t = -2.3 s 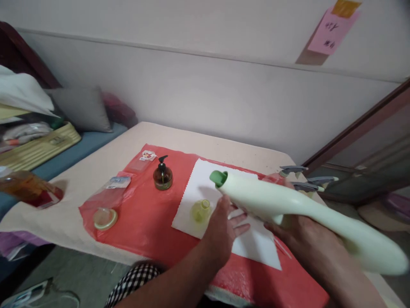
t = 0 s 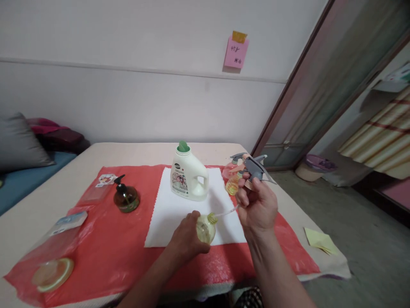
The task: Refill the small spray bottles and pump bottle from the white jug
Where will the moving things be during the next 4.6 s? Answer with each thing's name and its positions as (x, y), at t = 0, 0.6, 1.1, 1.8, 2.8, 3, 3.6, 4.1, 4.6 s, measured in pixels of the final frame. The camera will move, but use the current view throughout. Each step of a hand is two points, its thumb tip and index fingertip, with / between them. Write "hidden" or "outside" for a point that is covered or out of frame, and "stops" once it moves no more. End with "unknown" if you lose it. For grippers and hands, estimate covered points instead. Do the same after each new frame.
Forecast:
clear yellow spray bottle: (206, 228) (198, 214) (197, 212) (199, 214) (207, 213) (214, 211) (207, 209) (211, 205) (257, 193)
gray trigger spray head: (254, 169) (212, 183) (213, 182) (213, 183) (236, 174) (239, 174) (231, 172) (240, 171) (278, 178)
left hand: (205, 246)/(202, 219) (204, 228)/(194, 199) (201, 225)/(192, 197) (202, 222)/(193, 197) (218, 228)/(189, 205) (221, 236)/(195, 198) (214, 221)/(195, 199) (216, 223)/(194, 195) (204, 213)/(189, 193)
right hand: (255, 177)/(246, 177) (210, 197)/(203, 191) (208, 195)/(203, 189) (206, 194)/(198, 194) (234, 184)/(222, 187) (237, 181)/(228, 187) (230, 181)/(220, 188) (238, 177)/(222, 183) (268, 178)/(270, 179)

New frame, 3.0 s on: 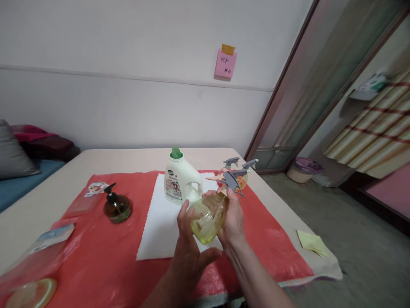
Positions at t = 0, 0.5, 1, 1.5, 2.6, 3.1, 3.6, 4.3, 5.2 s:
white detergent jug with green spout: (181, 179) (181, 179) (181, 179) (181, 179) (181, 179) (181, 179) (181, 179) (181, 179) (212, 182)
clear yellow spray bottle: (208, 218) (200, 216) (204, 212) (251, 197) (245, 195) (245, 195) (245, 195) (245, 195) hidden
gray trigger spray head: (231, 181) (223, 179) (230, 177) (269, 182) (257, 179) stops
dark green pump bottle: (118, 209) (118, 209) (118, 209) (118, 209) hidden (166, 213) (185, 276) (168, 224) (159, 230)
black pump head: (110, 191) (110, 191) (110, 191) (110, 191) hidden (168, 198) (204, 206) (211, 196) hidden
left hand: (214, 244)/(188, 206) (207, 229)/(188, 207) (210, 231)/(187, 202) (198, 221)/(182, 201) unknown
right hand: (229, 188)/(220, 194) (222, 188)/(213, 194) (230, 183)/(215, 190) (260, 182)/(262, 184) unknown

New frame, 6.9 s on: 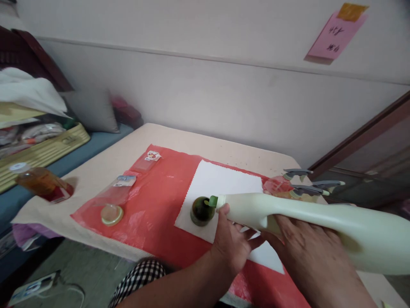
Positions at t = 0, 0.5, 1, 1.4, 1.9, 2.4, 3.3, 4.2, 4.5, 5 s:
right hand: (275, 227)/(267, 209) (274, 225)/(267, 206) (274, 226)/(269, 204) (274, 227)/(271, 204) (277, 231)/(269, 205) (276, 229)/(270, 204) (277, 230)/(270, 204) (275, 229)/(271, 203) (282, 231)/(269, 201) (274, 230)/(266, 198)

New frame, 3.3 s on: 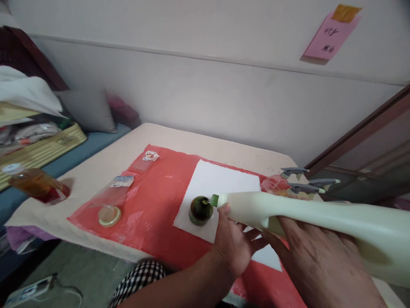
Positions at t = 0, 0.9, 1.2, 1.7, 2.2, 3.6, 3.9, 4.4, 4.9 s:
white detergent jug with green spout: (313, 219) (311, 218) (311, 218) (308, 216) (299, 211) (290, 206) (290, 206) (294, 209) (291, 190)
left hand: (229, 203)/(249, 201) (228, 203)/(249, 200) (228, 202)/(250, 199) (226, 202)/(249, 199) (223, 201)/(246, 198) (222, 201)/(243, 196) (222, 201)/(244, 197) (223, 200)/(246, 198) (211, 180)/(223, 176)
right hand: (276, 229)/(269, 203) (274, 228)/(270, 202) (281, 229)/(268, 200) (273, 229)/(265, 197) (275, 224)/(261, 201) (267, 218)/(258, 197) (268, 220)/(259, 201) (269, 223)/(259, 205) (260, 202)/(272, 176)

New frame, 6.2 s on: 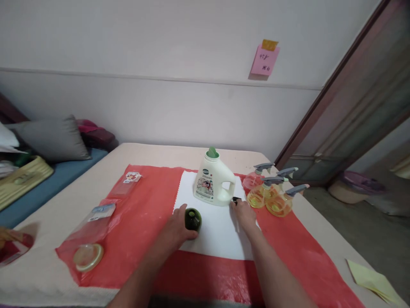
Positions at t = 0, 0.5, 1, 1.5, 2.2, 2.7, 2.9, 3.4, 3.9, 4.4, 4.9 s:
dark green pump bottle: (192, 221) (199, 217) (211, 220) (211, 218) (213, 216) (212, 218) (212, 219) stops
black pump head: (236, 200) (259, 188) (244, 189) (219, 200) (220, 197) (223, 198) (223, 200) (225, 199) (227, 200) (228, 200) (229, 203)
left hand: (195, 232)/(187, 206) (203, 229)/(195, 203) (212, 235)/(209, 211) (214, 230)/(210, 202) (216, 229)/(210, 203) (216, 228)/(210, 204) (217, 230)/(211, 202) (221, 232)/(213, 202) stops
right hand: (232, 202)/(236, 203) (252, 185)/(250, 184) (236, 194)/(238, 184) (212, 212)/(210, 201) (216, 207)/(212, 193) (217, 209)/(212, 196) (211, 211)/(214, 197) (210, 211)/(222, 205) (210, 211)/(219, 204) (214, 212)/(214, 200) (209, 209)/(216, 202)

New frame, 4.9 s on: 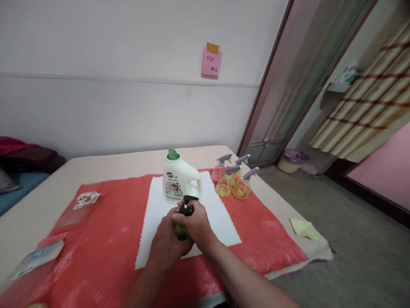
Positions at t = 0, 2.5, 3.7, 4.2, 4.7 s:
dark green pump bottle: (181, 226) (239, 205) stops
black pump head: (187, 204) (247, 191) stops
right hand: (173, 215)/(181, 206) outside outside outside outside

